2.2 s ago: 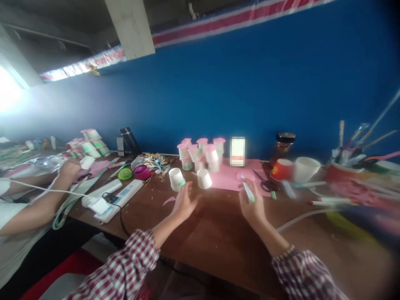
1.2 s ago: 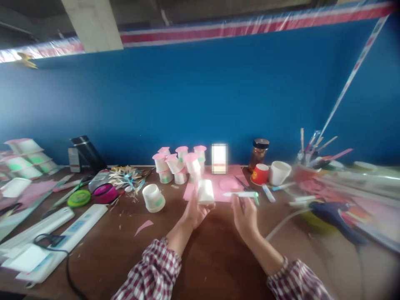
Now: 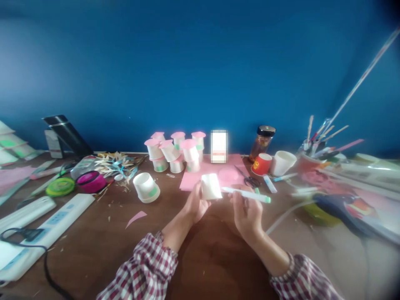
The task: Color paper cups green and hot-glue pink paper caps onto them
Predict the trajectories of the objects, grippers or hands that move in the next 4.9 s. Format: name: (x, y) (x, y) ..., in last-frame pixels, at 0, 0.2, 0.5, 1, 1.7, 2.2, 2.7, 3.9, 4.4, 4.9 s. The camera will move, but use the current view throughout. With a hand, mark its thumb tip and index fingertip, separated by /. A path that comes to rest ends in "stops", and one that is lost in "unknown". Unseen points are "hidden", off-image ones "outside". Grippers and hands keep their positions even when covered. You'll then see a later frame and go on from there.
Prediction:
left hand: (204, 179)/(214, 182) (206, 181)/(213, 183) (215, 189)/(208, 180) (216, 192)/(204, 179) (205, 182)/(214, 181) (202, 181)/(216, 181) (206, 180)/(215, 181) (207, 181)/(218, 182) stops

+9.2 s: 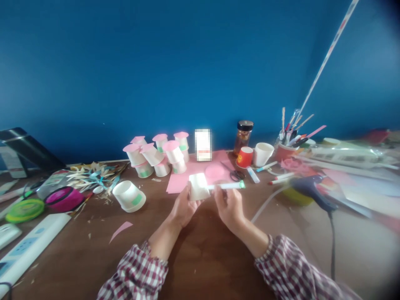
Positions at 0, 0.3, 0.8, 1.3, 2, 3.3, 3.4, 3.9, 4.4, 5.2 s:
green marker with white barrel: (226, 186) (225, 185) (225, 186) (224, 186) (227, 191) (221, 195) stops
right hand: (217, 188)/(214, 188) (218, 187)/(215, 191) (217, 187)/(215, 192) (217, 188)/(215, 192) (216, 190)/(212, 188) (209, 195)/(208, 193) stops

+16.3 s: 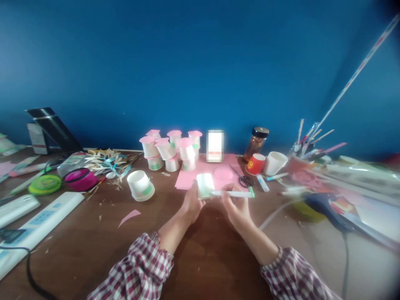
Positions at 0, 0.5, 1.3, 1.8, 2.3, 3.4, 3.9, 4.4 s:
green marker with white barrel: (233, 194) (233, 194) (231, 202) stops
left hand: (197, 178)/(209, 183) (197, 179)/(208, 181) (197, 180)/(209, 182) (198, 182)/(207, 184) (199, 185)/(201, 180) unknown
right hand: (222, 192)/(222, 195) (221, 192)/(222, 195) (217, 199)/(218, 199) stops

